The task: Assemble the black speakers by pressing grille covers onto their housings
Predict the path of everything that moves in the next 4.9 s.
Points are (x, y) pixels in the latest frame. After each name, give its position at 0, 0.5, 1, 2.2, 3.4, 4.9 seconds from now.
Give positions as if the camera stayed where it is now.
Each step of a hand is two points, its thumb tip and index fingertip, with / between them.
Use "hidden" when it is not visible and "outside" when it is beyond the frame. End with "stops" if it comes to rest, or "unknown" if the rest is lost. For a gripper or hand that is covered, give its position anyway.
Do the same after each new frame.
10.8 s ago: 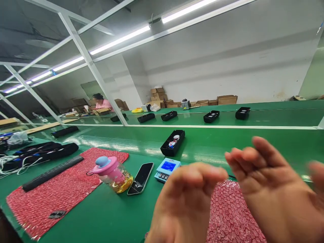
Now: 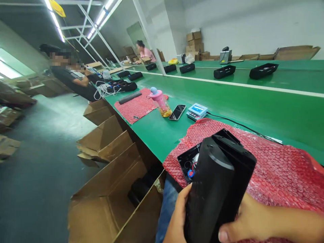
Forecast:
black speaker housing: (191, 162) (191, 162) (191, 162) (191, 162) (203, 162) (202, 162)
black grille cover: (237, 172) (229, 184) (238, 153) (188, 150) (206, 152) (203, 151)
black grille cover: (208, 192) (182, 193) (152, 193) (133, 200) (147, 186) (155, 178)
right hand: outside/(200, 195) (248, 164)/(212, 164) (245, 145)/(226, 147) (190, 162)/(185, 151) (214, 169)/(191, 150) (214, 170)/(186, 149)

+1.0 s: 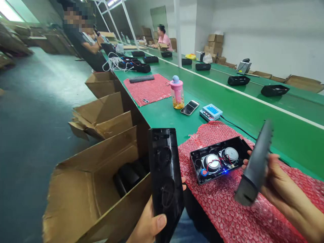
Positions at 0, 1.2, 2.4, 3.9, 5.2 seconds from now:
black speaker housing: (221, 161) (221, 161) (219, 164) (217, 164) (217, 166)
black grille cover: (256, 163) (204, 148) (220, 155) (217, 153) (216, 155)
black grille cover: (166, 182) (135, 185) (152, 173) (160, 167) (135, 175)
left hand: (161, 217)/(176, 182) (130, 194)/(145, 180) (151, 187)/(160, 172) (163, 181)/(167, 169) (137, 188)/(147, 176)
right hand: (268, 158)/(244, 155) (206, 161)/(196, 148) (225, 173)/(205, 149) (225, 174)/(202, 146) (225, 154)/(211, 136)

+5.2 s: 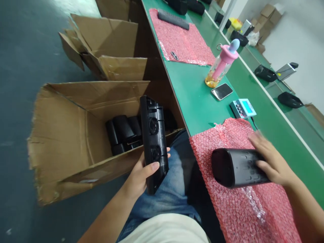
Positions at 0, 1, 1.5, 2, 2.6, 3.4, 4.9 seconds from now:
black speaker housing: (244, 171) (221, 130) (227, 133) (227, 133) (221, 133) stops
black grille cover: (244, 159) (225, 123) (233, 126) (233, 126) (222, 125) stops
black grille cover: (154, 144) hidden hidden (215, 182) (230, 215) (225, 222) (228, 224)
right hand: (265, 167)/(257, 142) (213, 142)/(202, 108) (235, 221)/(210, 161) (223, 199)/(232, 194) (229, 216)/(241, 210) (226, 212)/(235, 210) (225, 210)/(233, 208)

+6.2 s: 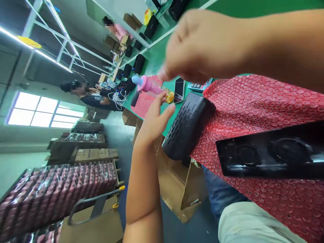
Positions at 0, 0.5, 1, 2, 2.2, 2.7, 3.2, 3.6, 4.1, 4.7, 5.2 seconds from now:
black speaker housing: (191, 128) (196, 123) (195, 122) (187, 122) (188, 122) (191, 122) (199, 132) (210, 135) (212, 135) (191, 130) (189, 124)
black grille cover: (183, 124) (188, 121) (188, 119) (180, 118) (181, 118) (184, 118) (194, 127) (206, 131) (209, 131) (186, 124) (183, 119)
left hand: (179, 106)/(170, 93) (194, 142)/(174, 117) (192, 144)/(177, 119) (186, 130)/(173, 120) (189, 129)/(174, 121) (193, 124)/(176, 121) (188, 145)/(182, 131) (208, 161)/(187, 134) (212, 164)/(186, 138) (175, 135)/(175, 122) (186, 138)/(172, 116)

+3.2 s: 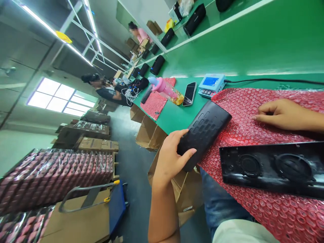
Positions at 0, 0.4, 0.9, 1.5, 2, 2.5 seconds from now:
black speaker housing: (205, 136) (215, 140) (216, 140) (196, 133) (196, 127) (201, 127)
black grille cover: (201, 131) (211, 136) (213, 137) (192, 128) (191, 122) (196, 122)
left hand: (193, 147)/(189, 133) (210, 166)/(193, 137) (214, 169)/(192, 140) (182, 136)/(183, 124) (191, 140)/(180, 118) (196, 142)/(183, 116)

